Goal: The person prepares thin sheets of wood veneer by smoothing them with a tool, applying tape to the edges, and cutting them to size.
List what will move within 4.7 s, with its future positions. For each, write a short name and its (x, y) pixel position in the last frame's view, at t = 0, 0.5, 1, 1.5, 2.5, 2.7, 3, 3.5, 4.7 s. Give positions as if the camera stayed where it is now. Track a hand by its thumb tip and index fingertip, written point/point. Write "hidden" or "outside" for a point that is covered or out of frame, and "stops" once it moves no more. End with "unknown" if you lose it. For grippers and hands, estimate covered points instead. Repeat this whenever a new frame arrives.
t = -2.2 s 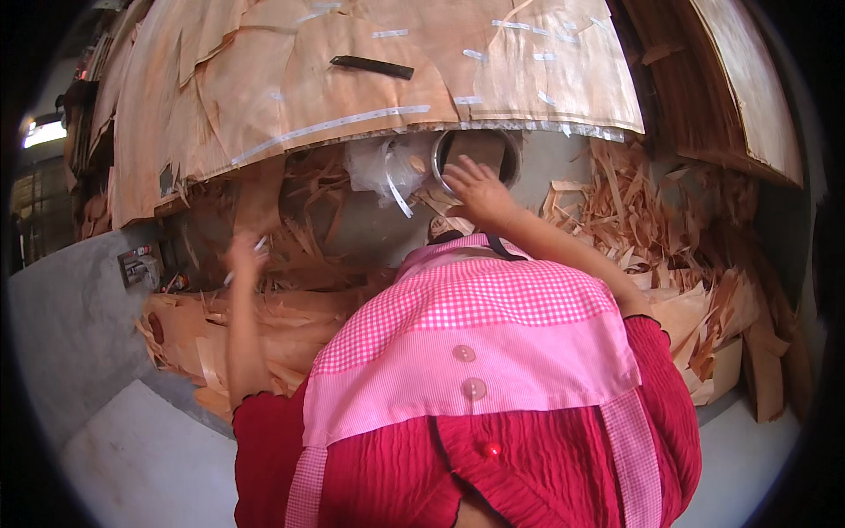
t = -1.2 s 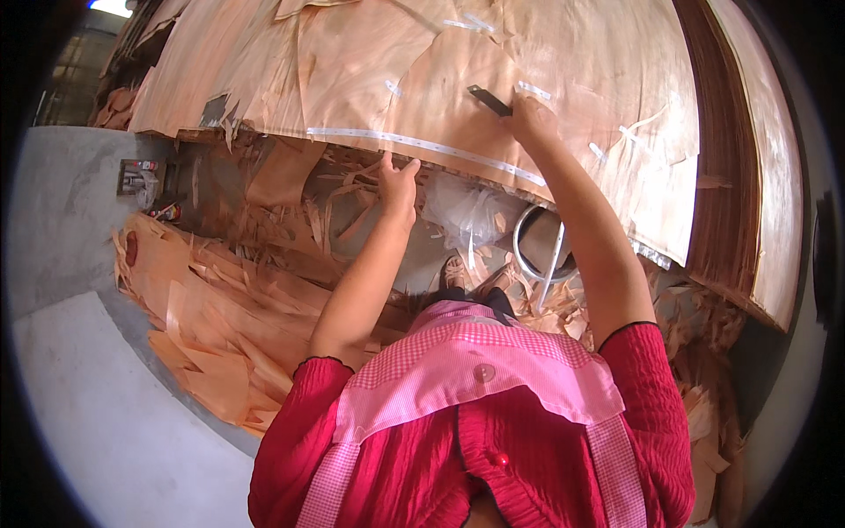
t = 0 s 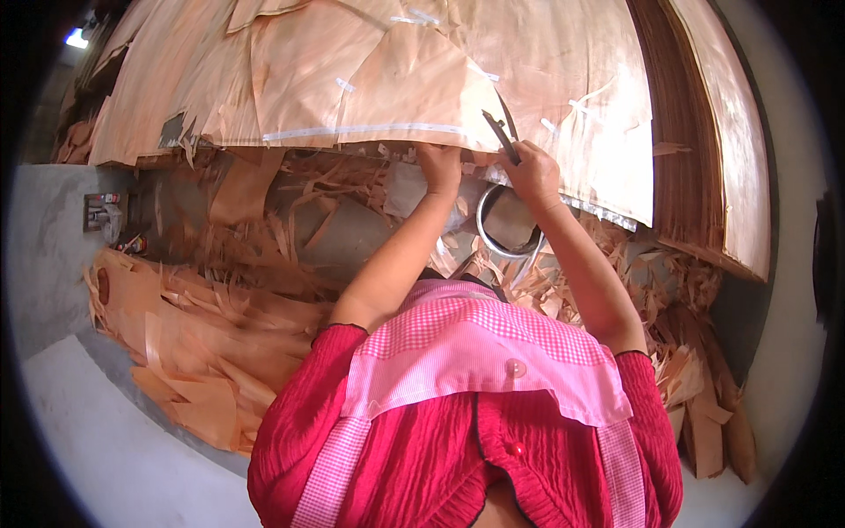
black flat knife: (502, 137) (583, 187) (537, 234) (553, 157) (594, 204) (616, 199) (629, 220) (643, 245) (701, 163)
strip of white tape: (529, 259) (569, 178) (509, 246) (514, 168) (571, 231) hidden hidden hidden (682, 184)
large taped veneer sheet: (456, 73) (464, 92) (464, 92) (464, 92) (464, 92) (464, 92) (464, 92) (464, 92) outside
left hand: (459, 132)/(436, 120) (383, 241)/(377, 233) (508, 216)/(510, 213) (490, 173)/(481, 148) (519, 160)/(504, 124) (546, 151)/(530, 113) (550, 157)/(533, 118) (553, 151)/(537, 116) (520, 97)/(517, 80)
right hand: (502, 155)/(512, 158) (568, 191)/(559, 194) (528, 245)/(519, 240) (538, 176)/(548, 187) (572, 216)/(568, 211) (600, 211)/(598, 216) (635, 220)/(635, 219) (647, 228)/(647, 225) (687, 164)/(687, 165)

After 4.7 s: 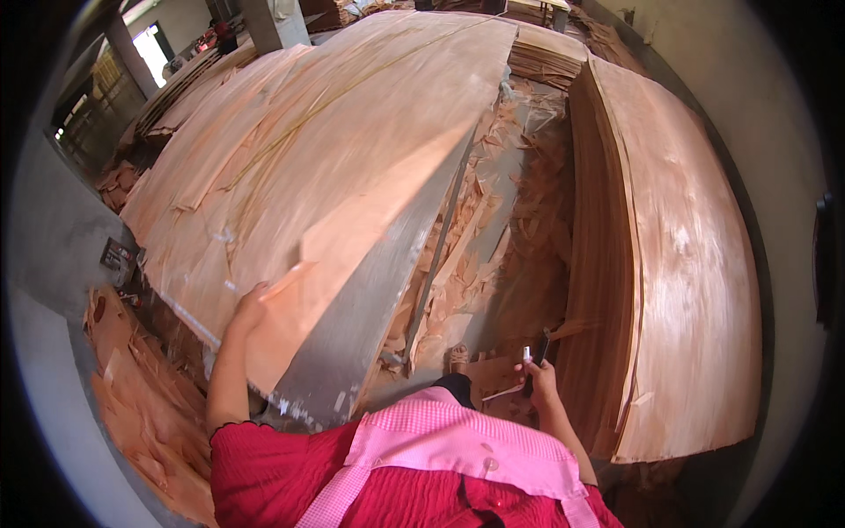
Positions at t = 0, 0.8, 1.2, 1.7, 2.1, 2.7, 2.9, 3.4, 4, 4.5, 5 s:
black flat knife: (537, 359) (569, 139) (514, 47) (421, 52) (422, 54) (464, 48) (476, 51) (475, 58) (469, 62) (448, 44) (461, 74)
strip of white tape: (508, 388) (555, 165) (526, 66) hidden hidden hidden (520, 48) (510, 59) (508, 63) (499, 67) (488, 73)
long bamboo stick: (337, 95) (337, 95) (337, 95) (369, 105) (361, 111) (400, 87) (414, 89) (431, 92) (389, 105) (397, 83) (394, 73)
large taped veneer sheet: (337, 185) (364, 130) (391, 125) (399, 119) (393, 125) (416, 141) (426, 165) (430, 152) (425, 157) (419, 147) (426, 144)
left hand: (260, 304)/(268, 288) (419, 140)/(402, 127) (451, 108)/(458, 110) (436, 89)/(435, 92) (438, 103)/(440, 105) (483, 120)/(483, 120) (512, 147)/(510, 147) (446, 129)/(431, 132) (477, 132)/(467, 143) (472, 115)/(460, 120) (447, 90)/(437, 85)
right hand: (526, 361)/(527, 362) (562, 139)/(561, 139) (512, 52)/(511, 54) (430, 54)/(426, 50) (430, 55)/(425, 54) (470, 47)/(468, 45) (482, 51)/(479, 49) (480, 58)/(478, 57) (475, 62)/(472, 60) (453, 47)/(451, 45) (468, 76)/(472, 78)

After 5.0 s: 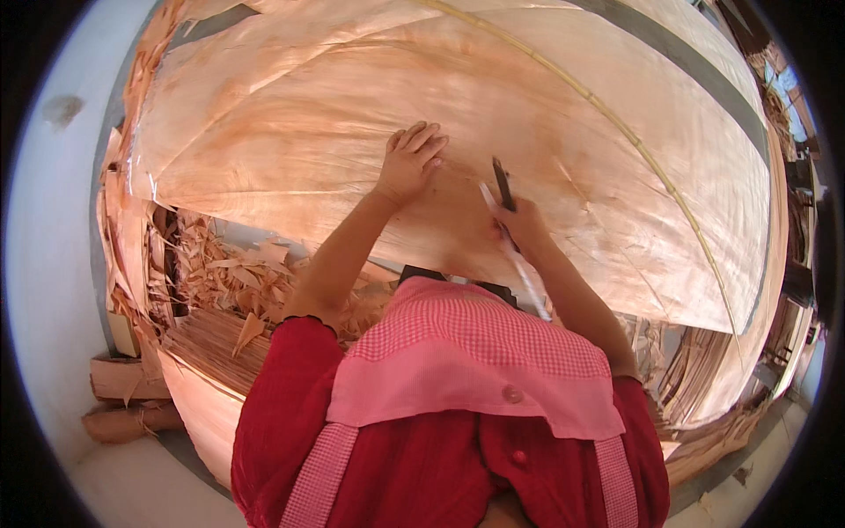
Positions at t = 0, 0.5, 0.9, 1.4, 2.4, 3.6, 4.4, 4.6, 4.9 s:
black flat knife: (503, 189) (480, 188) (533, 199) (466, 178) (256, 56) (267, 28) (253, 31) stops
strip of white tape: (518, 257) (465, 248) (485, 294) (388, 218) (242, 109) (252, 68) (245, 73) (246, 73) (244, 82)
large taped veneer sheet: (449, 152) (258, 116) stops
left hand: (438, 163)/(443, 138) (442, 196)/(454, 175) (400, 175)/(403, 142) (284, 183)/(261, 157) (240, 70)/(247, 59) (213, 35)/(219, 25) (238, 46)/(244, 32) (237, 47)/(243, 31) (238, 54)/(247, 41)
right hand: (493, 208)/(494, 216) (462, 189)/(457, 198) (513, 211)/(516, 223) (447, 181)/(448, 184) (249, 63)/(247, 70) (263, 27)/(263, 31) (245, 40)/(246, 46) stops

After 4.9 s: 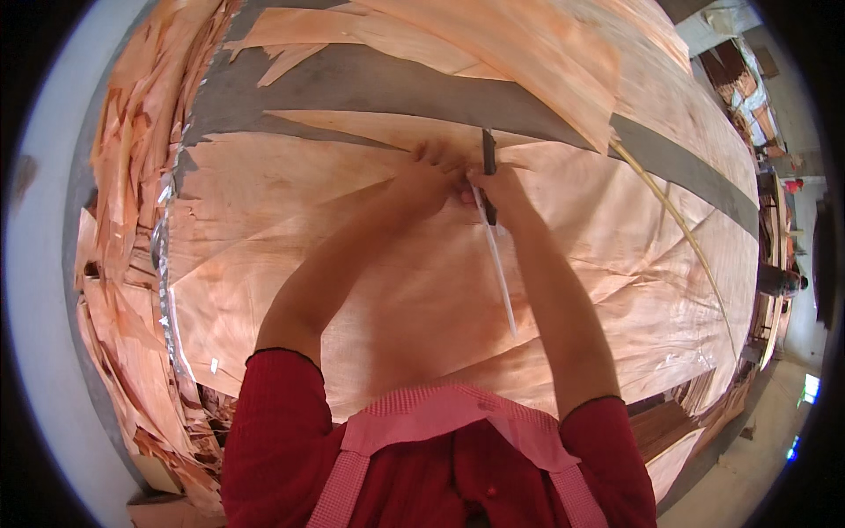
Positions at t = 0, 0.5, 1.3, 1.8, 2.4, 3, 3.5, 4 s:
black flat knife: (488, 166) (457, 176) (413, 149) (478, 176) (496, 339) (331, 366) (290, 236) (304, 230)
strip of white tape: (495, 257) (477, 239) (418, 213) (500, 252) (490, 372) (321, 375) (283, 266) (290, 232)
left hand: (447, 184)/(469, 166) (343, 155)/(351, 134) (354, 162)/(357, 142) (383, 186)/(375, 154) (295, 343)/(269, 317) (255, 317)/(248, 290) (262, 263)/(263, 236) (255, 256)/(263, 233)
right hand: (476, 177)/(472, 181) (444, 197)/(448, 206) (390, 157)/(394, 167) (463, 200)/(474, 209) (480, 341)/(479, 341) (315, 365)/(316, 354) (275, 240)/(276, 251) (294, 254)/(304, 259)

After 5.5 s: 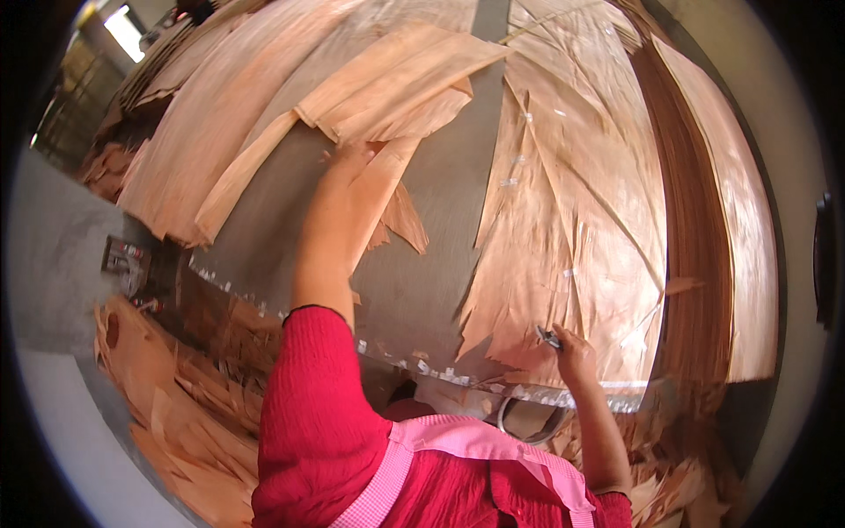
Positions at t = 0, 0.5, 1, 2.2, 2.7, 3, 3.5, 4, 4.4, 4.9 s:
black flat knife: (549, 338) (555, 338) (594, 396) (537, 350) (519, 343) (465, 343) (406, 486) outside outside outside
wide short veneer piece: (396, 86) (374, 116) (474, 282) (514, 299) (496, 284) (531, 300) (529, 89) (494, 234) (538, 228) (563, 238)
left hand: (375, 143)/(371, 139) (447, 218)/(450, 200) (374, 341)/(390, 336) (476, 343)/(479, 326) (478, 332)/(485, 312) (483, 332)/(491, 310) (404, 159)/(410, 105) (463, 361)/(469, 304) (531, 297)/(521, 257) (589, 282)/(583, 258)
right hand: (561, 348)/(560, 333) (538, 333)/(537, 309) (567, 398)/(569, 388) (509, 357)/(545, 366) (501, 363)/(510, 357) (446, 355)/(466, 340) (453, 523)/(470, 519) outside outside outside

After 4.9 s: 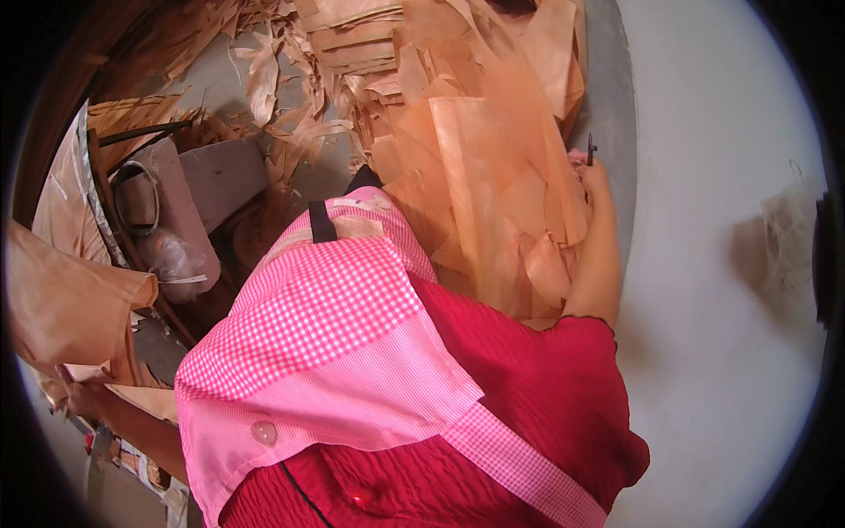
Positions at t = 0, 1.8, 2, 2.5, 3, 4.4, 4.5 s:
black flat knife: (590, 152) hidden hidden hidden (83, 219) (123, 249) (124, 250)
wide short veneer piece: (77, 310) (24, 280) (59, 299) (90, 241) (95, 246) (86, 280) (86, 277)
left hand: (61, 361)/(64, 363) (65, 411)/(59, 403) (80, 405)/(74, 396) (132, 326)/(132, 332) (133, 319)/(130, 332) (107, 320)/(97, 346) (109, 320)/(98, 341)

